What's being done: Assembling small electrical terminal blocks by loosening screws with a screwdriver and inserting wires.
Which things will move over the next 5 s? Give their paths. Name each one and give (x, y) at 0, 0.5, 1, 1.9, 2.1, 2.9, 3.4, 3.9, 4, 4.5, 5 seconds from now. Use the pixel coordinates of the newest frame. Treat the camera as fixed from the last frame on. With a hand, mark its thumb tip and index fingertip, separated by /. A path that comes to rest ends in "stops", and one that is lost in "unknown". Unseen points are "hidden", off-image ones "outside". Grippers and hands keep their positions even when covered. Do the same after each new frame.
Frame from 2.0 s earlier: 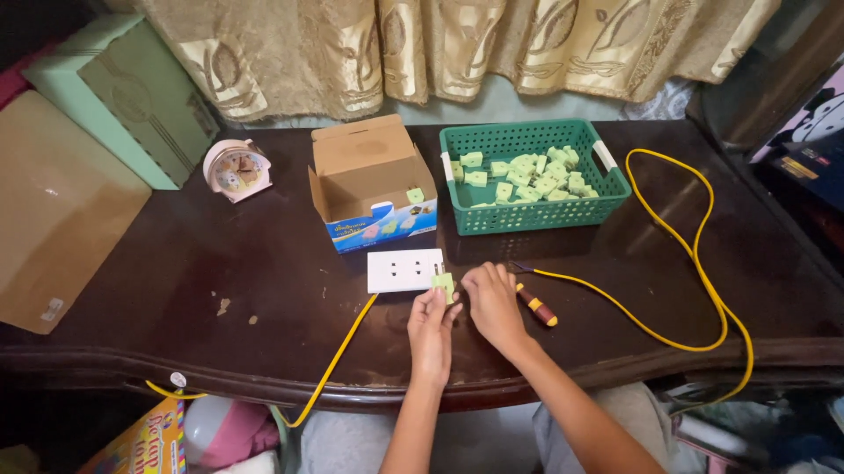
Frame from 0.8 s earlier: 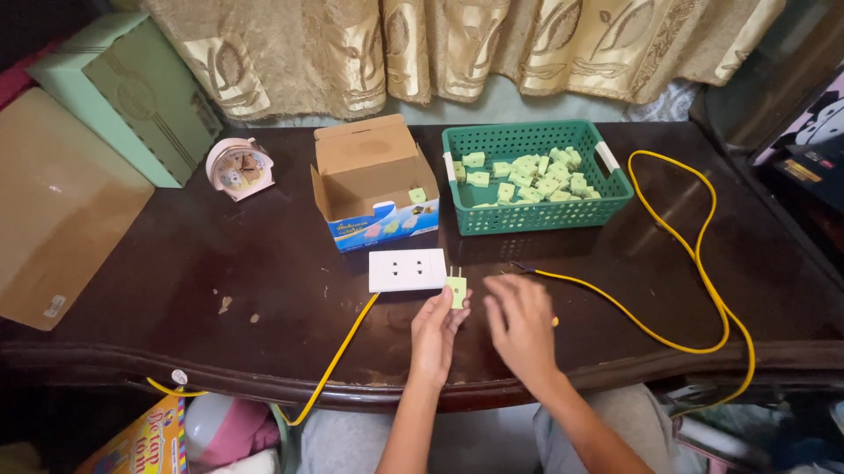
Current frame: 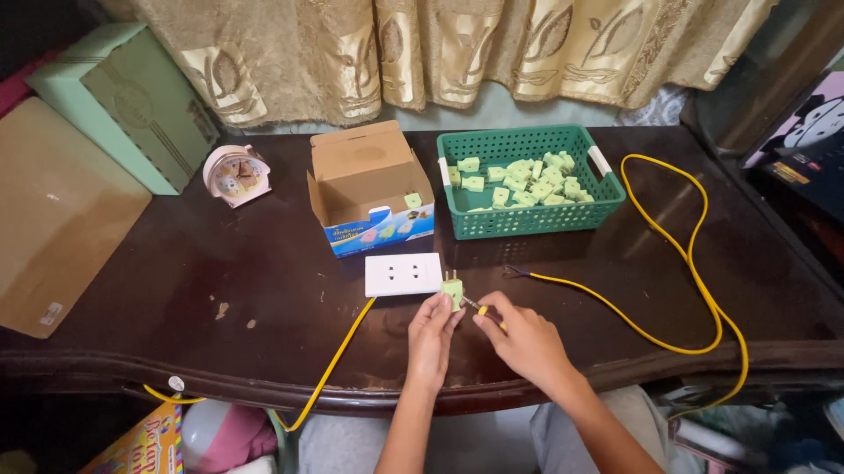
light green two-pin plug: (452, 292) (455, 291) (461, 291) (466, 295) (468, 296) stops
red and yellow screwdriver: (489, 315) (489, 312) (497, 313) (499, 316) (501, 319) (500, 320) (501, 324) (499, 330) (499, 326) (496, 334) (506, 349)
left hand: (446, 295)/(451, 288) (450, 297)/(454, 290) (460, 301)/(459, 291) (466, 305)/(463, 293) (469, 306)/(465, 294) (467, 305)/(464, 293) (468, 307)/(464, 293) (464, 307)/(464, 294) (465, 306)/(465, 294) (461, 307)/(462, 294) (465, 314)/(468, 299)
right hand: (481, 320)/(480, 306) (483, 316)/(478, 309) (487, 325)/(497, 313) (490, 308)/(497, 320) (493, 300)/(504, 333) (491, 303)/(502, 335) (484, 328)/(495, 328) (487, 309)/(486, 331) (481, 323)/(487, 325) (486, 317)/(483, 337) (487, 325)/(477, 344)

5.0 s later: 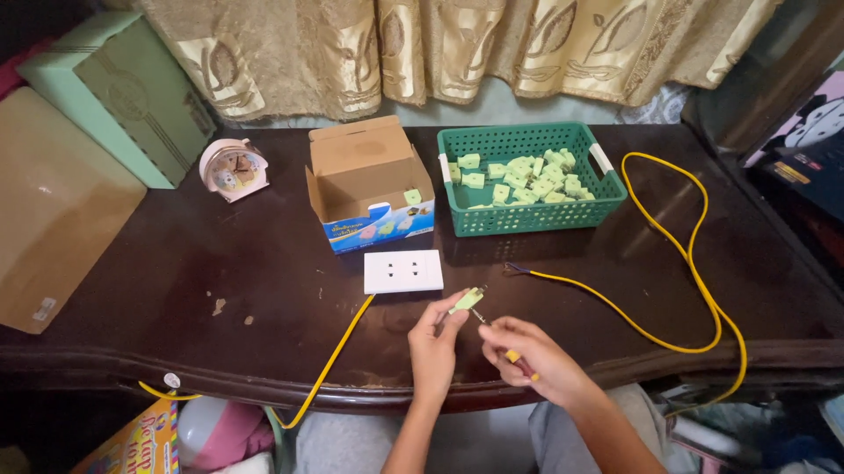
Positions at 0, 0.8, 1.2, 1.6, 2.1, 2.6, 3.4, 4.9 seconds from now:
light green two-pin plug: (468, 300) (462, 303) (460, 307) (462, 311) (455, 314) (454, 308) (389, 172) (395, 203)
red and yellow screwdriver: (505, 348) (489, 347) (489, 349) (490, 355) (482, 360) (484, 355) (518, 304) (523, 295)
light green two-pin plug: (454, 172) (454, 172) (454, 172) (454, 172) (454, 172) (454, 172) (454, 172) (476, 177)
left hand: (464, 312)/(468, 297) (453, 317)/(456, 299) (454, 322)/(457, 303) (453, 323)/(459, 307) (448, 328)/(451, 312) (445, 319)/(449, 303) (391, 168)/(383, 166) (457, 191)/(451, 194)
right hand: (486, 323)/(476, 343) (481, 325)/(471, 349) (482, 332)/(475, 358) (481, 330)/(482, 360) (478, 335)/(467, 364) (476, 329)/(470, 356) (510, 293)/(503, 306) (517, 289)/(507, 299)

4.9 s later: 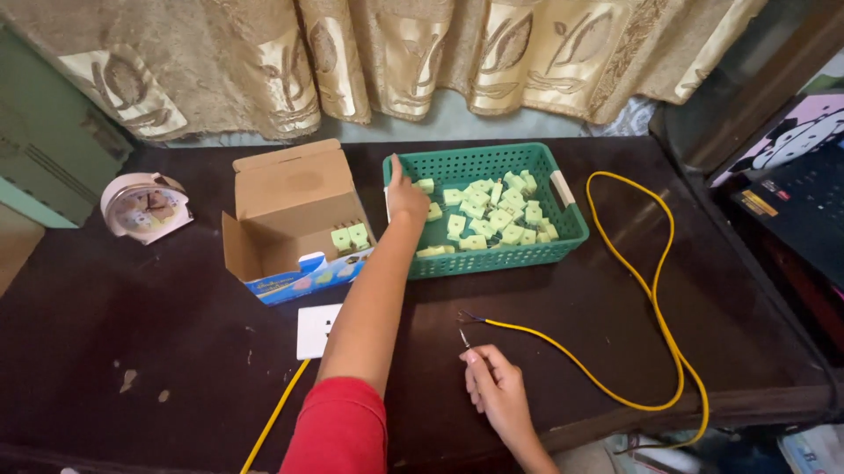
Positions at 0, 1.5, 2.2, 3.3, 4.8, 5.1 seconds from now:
red and yellow screwdriver: (477, 361) (476, 369) (460, 359) (426, 367) stops
light green two-pin plug: (430, 212) (428, 386) (422, 385) (423, 388) stops
left hand: (411, 224)/(404, 228) (435, 398)/(429, 364) (430, 400)/(417, 367) (426, 396)/(419, 377) stops
right hand: (471, 354)/(461, 364) (472, 372)/(468, 348) (466, 346)/(472, 330) (427, 360)/(412, 342) (424, 361)/(415, 350) (435, 349)/(416, 328)

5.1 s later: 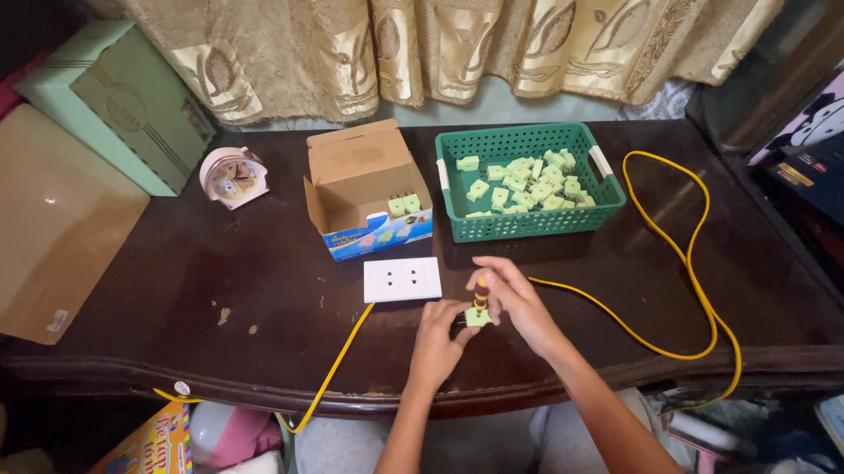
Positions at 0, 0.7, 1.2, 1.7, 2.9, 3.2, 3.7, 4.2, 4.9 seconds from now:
red and yellow screwdriver: (481, 294) (485, 293) (484, 291) (485, 295) (491, 293) (487, 287) (485, 289) (491, 288) (498, 287)
light green two-pin plug: (477, 317) (477, 315) (477, 315) (477, 316) (476, 314) (475, 315) (476, 315) (476, 315) (479, 339)
left hand: (478, 330)/(472, 309) (477, 329)/(470, 308) (477, 329)/(470, 309) (476, 328)/(470, 309) (476, 328)/(469, 309) (477, 329)/(469, 308) (476, 329)/(469, 308) (476, 329)/(469, 308) (478, 353)/(464, 309)
right hand: (490, 277)/(473, 263) (493, 279)/(477, 261) (492, 281)/(479, 272) (480, 290)/(485, 279) (488, 282)/(494, 274) (499, 272)/(482, 261) (489, 278)/(482, 272) (488, 280)/(489, 270) (501, 274)/(500, 273)

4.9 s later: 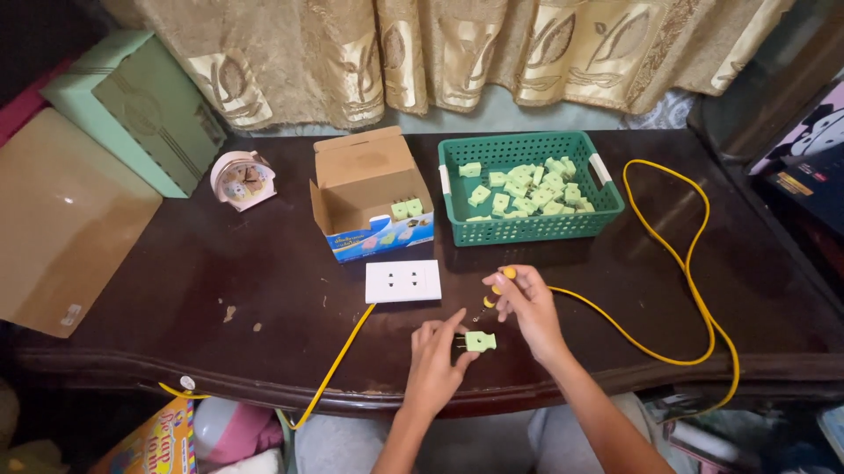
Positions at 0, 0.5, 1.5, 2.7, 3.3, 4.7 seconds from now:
red and yellow screwdriver: (497, 290) (499, 285) (526, 301) (524, 307) stops
light green two-pin plug: (479, 341) (482, 338) (481, 338) (481, 321) stops
left hand: (477, 355)/(464, 311) (500, 345)/(476, 310) (487, 353)/(473, 325) (483, 334)/(476, 324) (462, 313)/(460, 312) (461, 309)/(456, 317)
right hand: (500, 277)/(499, 275) (506, 275)/(504, 271) (525, 318)/(531, 296) (521, 321)/(522, 297) (519, 320)/(521, 298) (513, 315)/(512, 299)

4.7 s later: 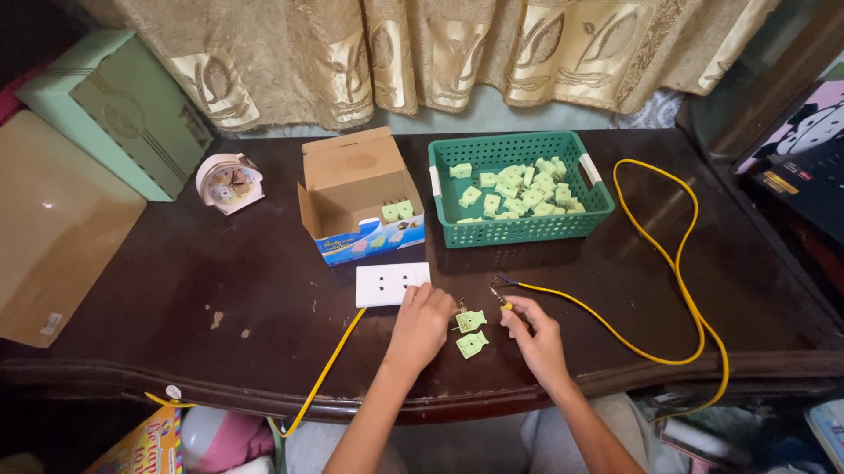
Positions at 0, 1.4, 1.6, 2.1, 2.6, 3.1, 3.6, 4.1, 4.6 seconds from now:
red and yellow screwdriver: (513, 312) (498, 321) stops
left hand: (453, 309)/(448, 318) (459, 311)/(460, 304) stops
right hand: (505, 315)/(504, 299) (488, 325)/(485, 309) (488, 325)/(487, 311) (486, 326)/(489, 312) (484, 325)/(490, 309) (485, 325)/(489, 310) (481, 321)/(488, 305) (483, 320)/(486, 308) (483, 325)/(489, 312)

